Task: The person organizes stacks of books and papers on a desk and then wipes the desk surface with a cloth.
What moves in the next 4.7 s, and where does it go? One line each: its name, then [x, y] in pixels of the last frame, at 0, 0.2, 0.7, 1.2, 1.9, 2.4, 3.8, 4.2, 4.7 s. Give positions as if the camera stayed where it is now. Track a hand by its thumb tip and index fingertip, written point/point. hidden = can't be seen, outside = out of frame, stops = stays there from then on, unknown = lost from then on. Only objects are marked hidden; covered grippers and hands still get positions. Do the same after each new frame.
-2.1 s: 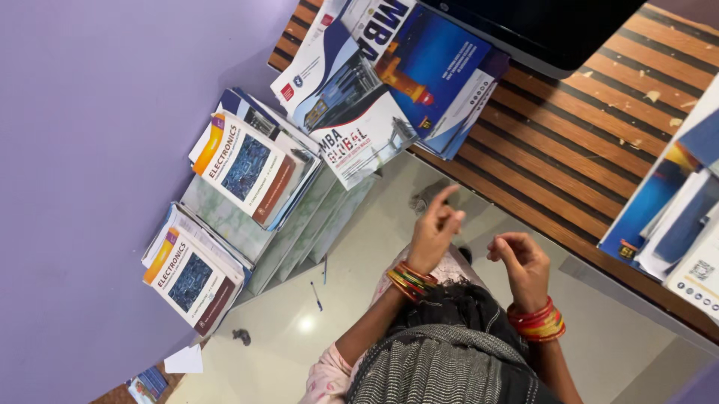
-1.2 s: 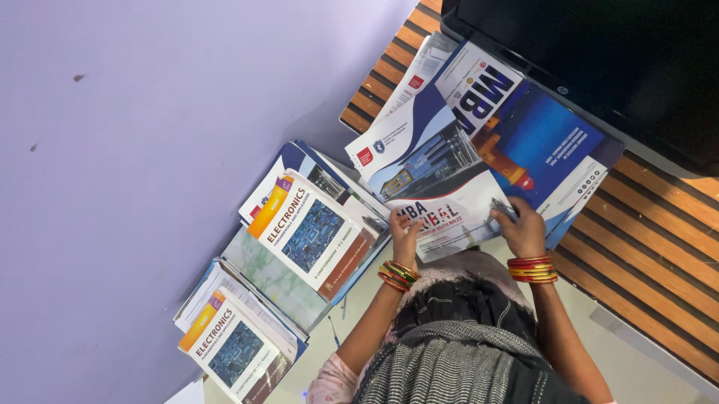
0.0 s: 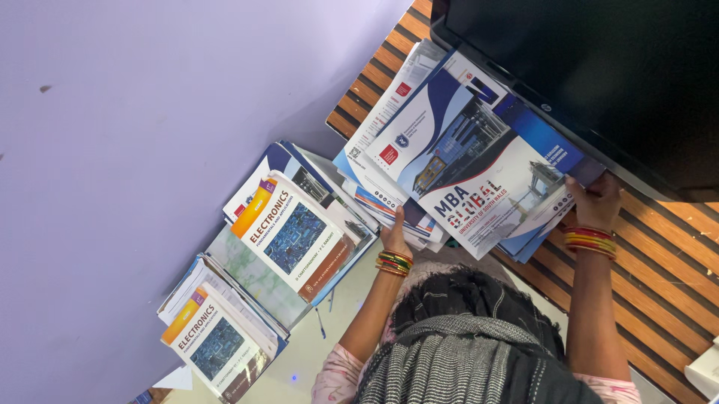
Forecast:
stack of brochures with MBA Global cover: [466, 160] [465, 159] [465, 180] [451, 177] [448, 177] [436, 179] [497, 267] [604, 398] outside
left hand: [401, 209]/[395, 207] [405, 213]/[399, 210] [444, 251]/[450, 244] [411, 251]/[415, 251] [382, 179]/[365, 182] [389, 186]/[389, 194] [447, 273]/[442, 267] outside/[535, 397] outside
right hand: [567, 174]/[589, 172] [563, 179]/[572, 188] [540, 227]/[544, 217] [507, 244]/[513, 230] [512, 219]/[540, 194] [481, 233]/[514, 212] [542, 353]/[557, 337] outside outside

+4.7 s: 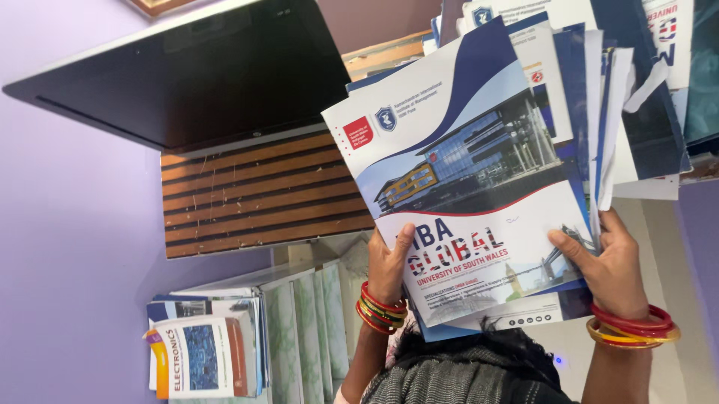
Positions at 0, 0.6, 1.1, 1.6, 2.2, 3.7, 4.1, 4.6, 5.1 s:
stack of brochures with MBA Global cover: [472, 180] [570, 109] [563, 97] [559, 59] [474, 103] stops
beige burlap cloth: hidden hidden hidden [342, 224] [342, 224] [342, 224] [369, 220] [374, 259] [367, 215]
left hand: [408, 224]/[408, 217] [561, 73]/[551, 65] [577, 64]/[536, 55] [531, 155]/[499, 118] [390, 265]/[371, 242] [384, 247]/[371, 229] [370, 240]/[357, 227] [337, 261]/[346, 254] [309, 234]/[310, 220]
right hand: [553, 234]/[567, 201] [708, 49]/outside [686, 45]/outside [559, 150]/[562, 121] [385, 280]/[369, 270] [367, 214]/[374, 207] [359, 222]/[362, 217] [363, 261]/[363, 254] [346, 209]/[340, 198]

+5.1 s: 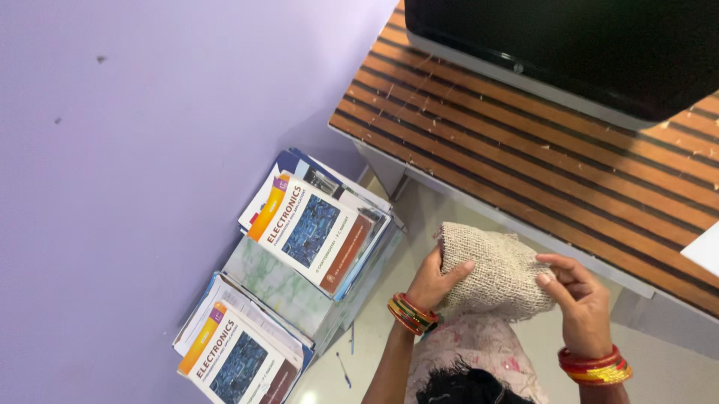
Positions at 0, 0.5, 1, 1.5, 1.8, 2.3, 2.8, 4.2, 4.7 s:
beige burlap cloth: [492, 273] [489, 146] [423, 104] [392, 65] [427, 66] [523, 104] [564, 155] [416, 70] [521, 115]
left hand: [470, 264]/[467, 244] [487, 143]/[473, 111] [413, 75]/[406, 50] [379, 24]/[374, 7] [419, 24]/[416, 1] [523, 73]/[535, 48] [569, 134]/[582, 112] [410, 26]/[406, 1] [525, 86]/[534, 62]
right hand: [538, 276]/[535, 257] [487, 151]/[502, 118] [416, 86]/[423, 66] [380, 40]/[379, 5] [414, 36]/[422, 5] [523, 83]/[541, 57] [551, 137]/[584, 117] [404, 37]/[413, 6] [514, 90]/[539, 64]

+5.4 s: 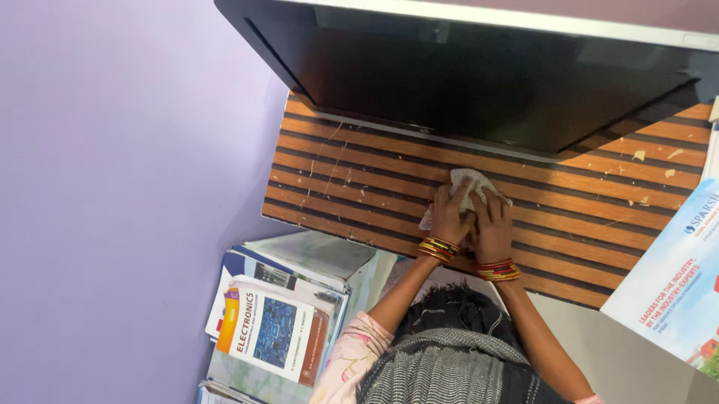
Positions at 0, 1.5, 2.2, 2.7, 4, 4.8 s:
beige burlap cloth: [466, 198] [408, 33] [293, 71] [416, 89] [614, 96] [421, 27]
left hand: [470, 212]/[469, 176] [372, 66]/[358, 47] [292, 84]/[261, 81] [395, 104]/[390, 86] [579, 138]/[568, 75] [368, 57]/[360, 30]
right hand: [475, 214]/[477, 190] [380, 56]/[401, 34] [287, 92]/[252, 69] [418, 105]/[405, 90] [619, 136]/[668, 110] [405, 62]/[412, 29]

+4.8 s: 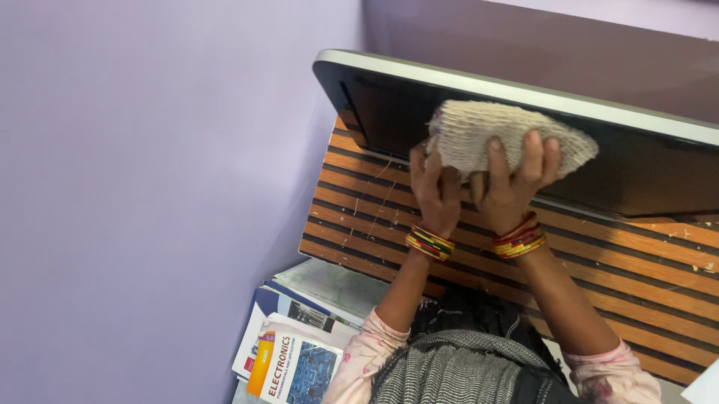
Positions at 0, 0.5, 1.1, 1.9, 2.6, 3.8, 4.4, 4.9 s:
beige burlap cloth: [506, 138] [392, 150] [538, 188] [354, 173] [414, 172] [710, 240] [700, 275] [556, 276]
left hand: [448, 159]/[446, 136] [377, 166]/[371, 149] [518, 205]/[511, 182] [356, 186]/[344, 166] [416, 187]/[409, 161] [705, 261]/outside [697, 300]/[717, 270] [547, 302]/[561, 268]
right hand: [478, 161]/[495, 138] [396, 174]/[380, 156] [541, 209]/[533, 187] [355, 191]/[351, 166] [414, 191]/[418, 167] [690, 255]/[711, 235] [690, 298]/[715, 278] [540, 299]/[562, 275]

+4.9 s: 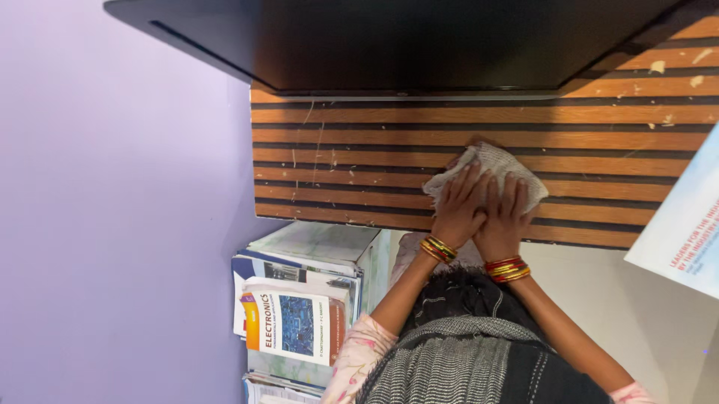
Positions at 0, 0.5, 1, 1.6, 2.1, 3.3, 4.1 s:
beige burlap cloth: [486, 182] [384, 183] [254, 130] [256, 159] [472, 237] outside outside
left hand: [481, 211]/[488, 174] [387, 206]/[378, 173] [265, 144]/[237, 122] [269, 176]/[242, 157] [470, 273]/[465, 232] outside outside
right hand: [476, 209]/[492, 179] [382, 207]/[387, 180] [267, 148]/[254, 122] [270, 180]/[252, 155] [482, 263]/[474, 233] outside outside

